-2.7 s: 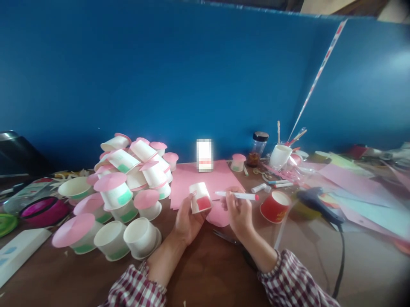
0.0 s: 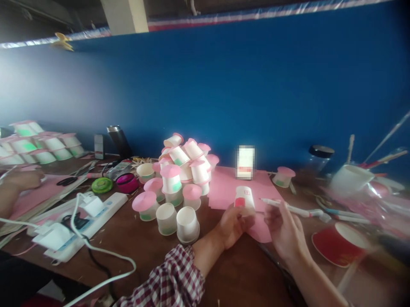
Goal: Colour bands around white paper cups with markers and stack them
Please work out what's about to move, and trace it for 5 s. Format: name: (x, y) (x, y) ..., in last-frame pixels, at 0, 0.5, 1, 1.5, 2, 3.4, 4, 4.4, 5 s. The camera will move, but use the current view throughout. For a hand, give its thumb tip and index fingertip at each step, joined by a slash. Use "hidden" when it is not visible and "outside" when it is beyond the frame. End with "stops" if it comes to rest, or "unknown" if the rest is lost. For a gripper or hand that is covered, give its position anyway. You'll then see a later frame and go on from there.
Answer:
white marker with red end: (286, 207) (290, 210) (283, 215) (280, 217) (280, 218) (278, 217) (278, 215) stops
left hand: (244, 206)/(251, 207) (236, 200)/(247, 205) (236, 202)/(245, 204) (237, 203)/(246, 206) (235, 199)/(242, 207) (236, 201)/(244, 203) (236, 202)/(244, 205) (236, 202)/(244, 204) (236, 203)/(244, 201)
right hand: (280, 201)/(271, 204) (278, 205)/(274, 206) (271, 210)/(268, 213) (267, 214)/(264, 217) (267, 215)/(265, 218) (267, 213)/(263, 217) (267, 212)/(263, 214) stops

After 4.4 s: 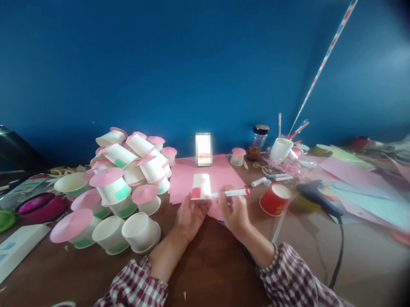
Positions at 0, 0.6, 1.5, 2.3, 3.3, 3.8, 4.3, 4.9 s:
white paper cup with red patch: (201, 187) (199, 187) (198, 188) (210, 192) (184, 182) (99, 222) (111, 233) (111, 233)
white marker with red end: (229, 193) (230, 192) (232, 192) (235, 187) (202, 176) (101, 221) (155, 219) (199, 188)
left hand: (195, 193)/(201, 192) (195, 193)/(202, 189) (197, 196)/(202, 185) (196, 188)/(209, 186) (243, 305)/(248, 306) unknown
right hand: (220, 192)/(218, 196) (221, 192)/(219, 196) (223, 190)/(222, 194) (225, 182)/(224, 179) (184, 176)/(192, 169) (70, 236)/(85, 207) (158, 220)/(142, 204) (226, 210)/(210, 191)

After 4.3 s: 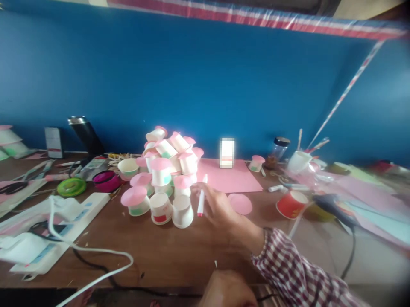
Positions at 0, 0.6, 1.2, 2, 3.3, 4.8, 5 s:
white marker with red end: (202, 198) (231, 182) (233, 188) (226, 186) (251, 204) (240, 204) (236, 202)
white marker with blue-grey label: (275, 188) (275, 188) (275, 188) (275, 188) (275, 188) (271, 174) (268, 166)
left hand: (255, 303)/outside (234, 188)/(233, 188) (235, 195)/(232, 194) (230, 193)/(231, 193) (246, 211)/(249, 203) (246, 206)/(247, 205) (245, 203)/(246, 204)
right hand: (203, 200)/(194, 185) (253, 202)/(241, 185) (256, 222)/(256, 219) (290, 182)/(286, 183) (292, 181)/(291, 180) (273, 173)/(271, 172) (276, 159)/(272, 158)

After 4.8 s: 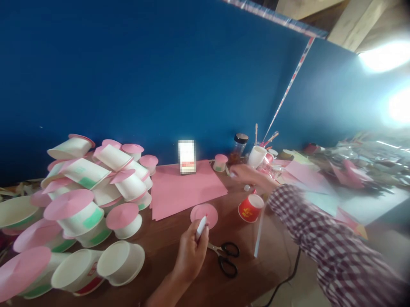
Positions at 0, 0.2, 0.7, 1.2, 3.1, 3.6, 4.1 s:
white marker with red end: (201, 228) (196, 226) (189, 227) (191, 225) (199, 223) (199, 223) hidden
white marker with blue-grey label: (233, 175) (230, 169) (202, 216) (201, 216) (232, 181) (228, 181) (228, 181)
left hand: (207, 229)/(209, 226) (206, 227)/(208, 224) (203, 224)/(201, 216) (204, 224)/(201, 209) (210, 226)/(207, 217) (209, 225)/(207, 220) unknown
right hand: (235, 177)/(233, 175) (235, 165)/(231, 163) (207, 222)/(205, 225) (247, 184)/(245, 182) (239, 173)/(238, 176) (248, 189)/(249, 189) (222, 187)/(219, 185)

